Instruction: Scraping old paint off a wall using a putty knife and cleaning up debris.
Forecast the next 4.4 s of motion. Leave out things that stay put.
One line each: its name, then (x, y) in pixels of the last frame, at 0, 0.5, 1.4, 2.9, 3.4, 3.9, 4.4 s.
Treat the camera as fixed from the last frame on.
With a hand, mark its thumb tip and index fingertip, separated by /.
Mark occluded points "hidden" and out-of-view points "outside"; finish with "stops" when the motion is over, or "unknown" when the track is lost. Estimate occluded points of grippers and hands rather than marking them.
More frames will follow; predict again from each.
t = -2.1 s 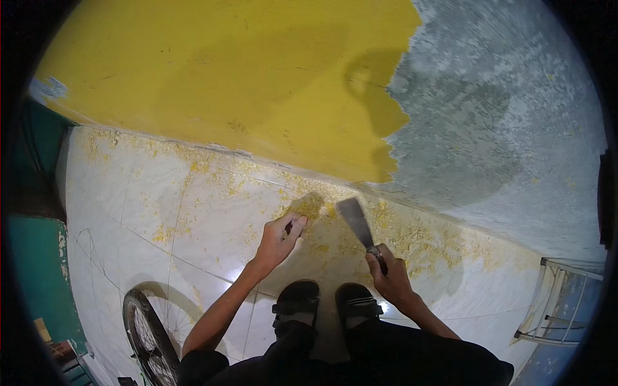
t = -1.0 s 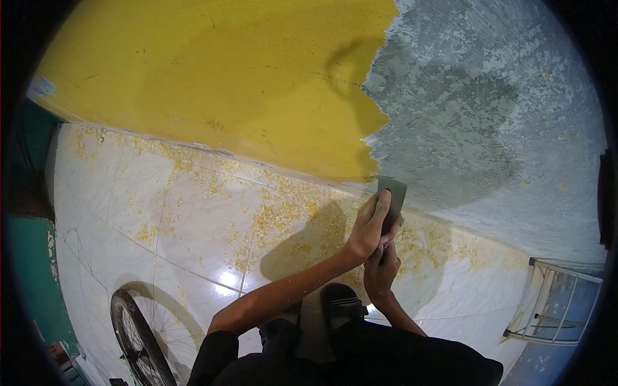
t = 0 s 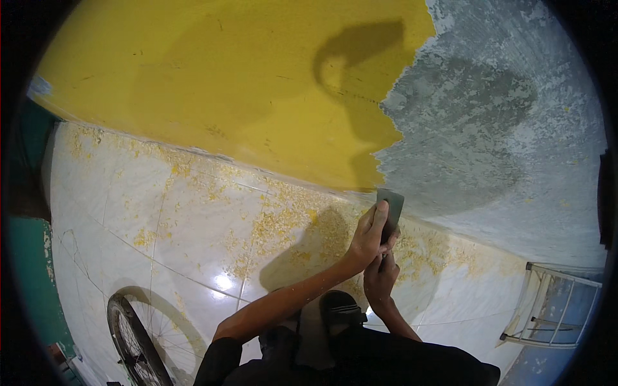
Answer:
metal putty knife with dark handle: (386, 225) (390, 227) (392, 226) (391, 224) (388, 224) (394, 225) (399, 219)

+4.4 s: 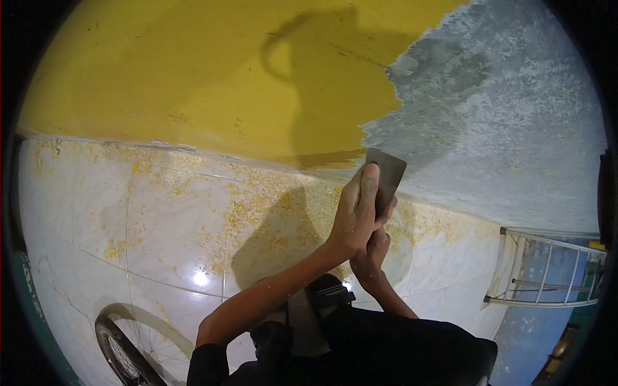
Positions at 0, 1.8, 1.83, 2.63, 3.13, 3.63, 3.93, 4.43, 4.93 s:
metal putty knife with dark handle: (380, 196) (382, 201) (378, 195) (373, 203) (380, 191) (370, 204) (324, 230) (286, 261) (296, 265)
left hand: (376, 177)/(386, 203) (378, 174)/(390, 200) (374, 172)/(388, 198) (367, 175)/(376, 198) (373, 164)/(388, 193) (363, 182)/(374, 200) (322, 208)/(326, 211) (268, 222)/(278, 229) (279, 220)/(289, 230)
right hand: (354, 226)/(358, 224) (368, 227)/(365, 226) (368, 227)/(365, 227) (361, 231)/(358, 229) (370, 224)/(366, 223) (364, 226)/(361, 226) (324, 259)/(330, 258) (357, 248)/(369, 224) (362, 250)/(361, 243)

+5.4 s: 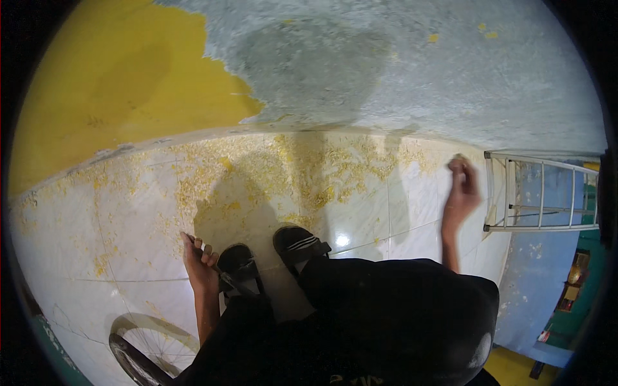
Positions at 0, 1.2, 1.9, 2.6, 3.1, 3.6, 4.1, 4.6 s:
metal putty knife with dark handle: (209, 262) (234, 249) (221, 234) (223, 242) (234, 235) (237, 240) (233, 238) (225, 236)
handful of yellow paint flakes: hidden (310, 168) (282, 158) (293, 164) (280, 184) (270, 191) (273, 158) (266, 162)
left hand: (182, 235)/(192, 237) (210, 208)/(223, 217) (205, 197)/(218, 210) (203, 204)/(216, 216) (217, 195)/(233, 203) (233, 204)/(241, 206) (224, 199)/(232, 204) (217, 199)/(224, 203)
right hand: (439, 172)/(442, 162) (316, 162)/(315, 157) (288, 172)/(283, 160) (297, 164)/(296, 159) (284, 182)/(281, 177) (273, 187)/(269, 179) (279, 158)/(277, 151) (282, 170)/(281, 159)

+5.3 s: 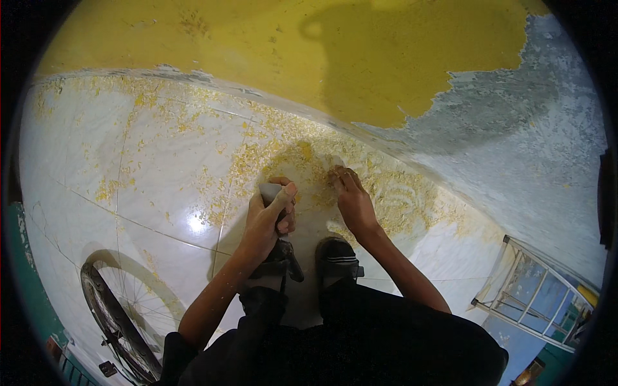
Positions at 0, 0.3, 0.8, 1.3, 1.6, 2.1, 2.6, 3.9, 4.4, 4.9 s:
metal putty knife with dark handle: (282, 227) (280, 230) (253, 262) (308, 228) (382, 200) (407, 174) stops
handful of yellow paint flakes: (334, 177) (332, 173) (338, 192) (327, 188) hidden hidden hidden hidden hidden hidden
left hand: (291, 185)/(290, 190) (289, 187)/(288, 191) (267, 229)/(264, 224) (330, 200)/(326, 201) (402, 162)/(400, 170) (417, 131)/(425, 153) (416, 137)/(427, 163) (413, 141)/(425, 173) (418, 141)/(428, 176) (418, 131)/(428, 152)
right hand: (343, 192)/(333, 173) (341, 190)/(333, 171) (344, 201)/(342, 193) (339, 203)/(334, 193) (383, 200)/(360, 195) (384, 203)/(375, 206) (391, 201)/(383, 205) (398, 197)/(389, 202) (394, 202)/(388, 204) (390, 199)/(381, 200)

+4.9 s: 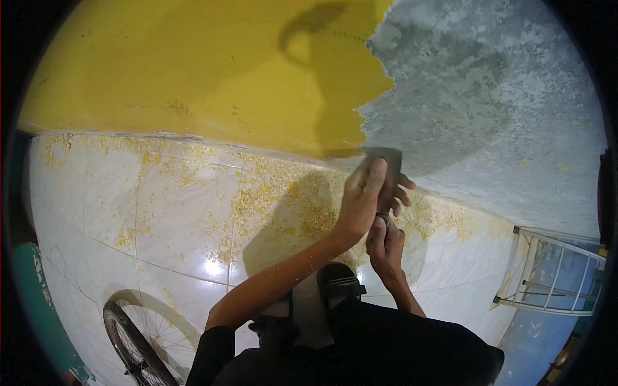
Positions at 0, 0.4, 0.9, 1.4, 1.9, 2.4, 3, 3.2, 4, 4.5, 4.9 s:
metal putty knife with dark handle: (384, 193) (388, 193) (388, 194) (383, 188) (382, 183) (385, 190) (381, 190) (391, 196) (384, 188) (379, 186) (374, 185)
left hand: (375, 155)/(392, 171) (375, 156)/(390, 182) (375, 153)/(394, 182) (371, 149)/(393, 173) (370, 145)/(395, 176) (370, 151)/(392, 180) (367, 155)/(390, 182) (370, 154)/(395, 181) (360, 152)/(388, 181) (357, 153)/(387, 184) (354, 152)/(378, 180)
right hand: (372, 219)/(366, 222) (369, 221)/(365, 224) (374, 219)/(369, 225) (372, 218)/(366, 223) (375, 216)/(369, 221) (376, 219)/(370, 222) (376, 217)/(372, 219) (381, 218)/(377, 220) (380, 216)/(377, 218) (381, 212)/(380, 213) (374, 215)/(375, 213)

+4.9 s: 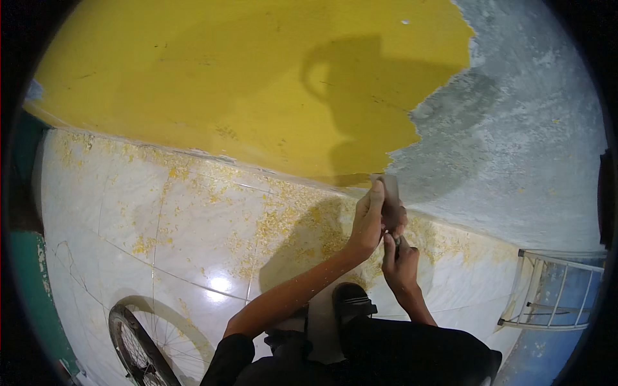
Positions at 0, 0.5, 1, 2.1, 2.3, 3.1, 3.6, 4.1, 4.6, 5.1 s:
metal putty knife with dark handle: (391, 210) (404, 218) (404, 213) (395, 216) (393, 215) (396, 210) (393, 211) (396, 212) (399, 210) (402, 212)
left hand: (377, 181)/(396, 206) (391, 183)/(406, 206) (389, 181)/(408, 206) (390, 185)/(405, 196) (387, 183)/(401, 198) (391, 178)/(405, 205) (389, 181)/(398, 201) (393, 181)/(400, 202) (395, 178)/(405, 200) (397, 181)/(407, 202)
right hand: (389, 238)/(390, 236) (392, 240)/(387, 246) (392, 240)/(390, 241) (391, 241)/(384, 256) (386, 240)/(381, 255) (393, 235)/(385, 252) (384, 241)/(375, 252) (388, 242)/(377, 252) (395, 238)/(384, 251) (398, 239)/(388, 253)

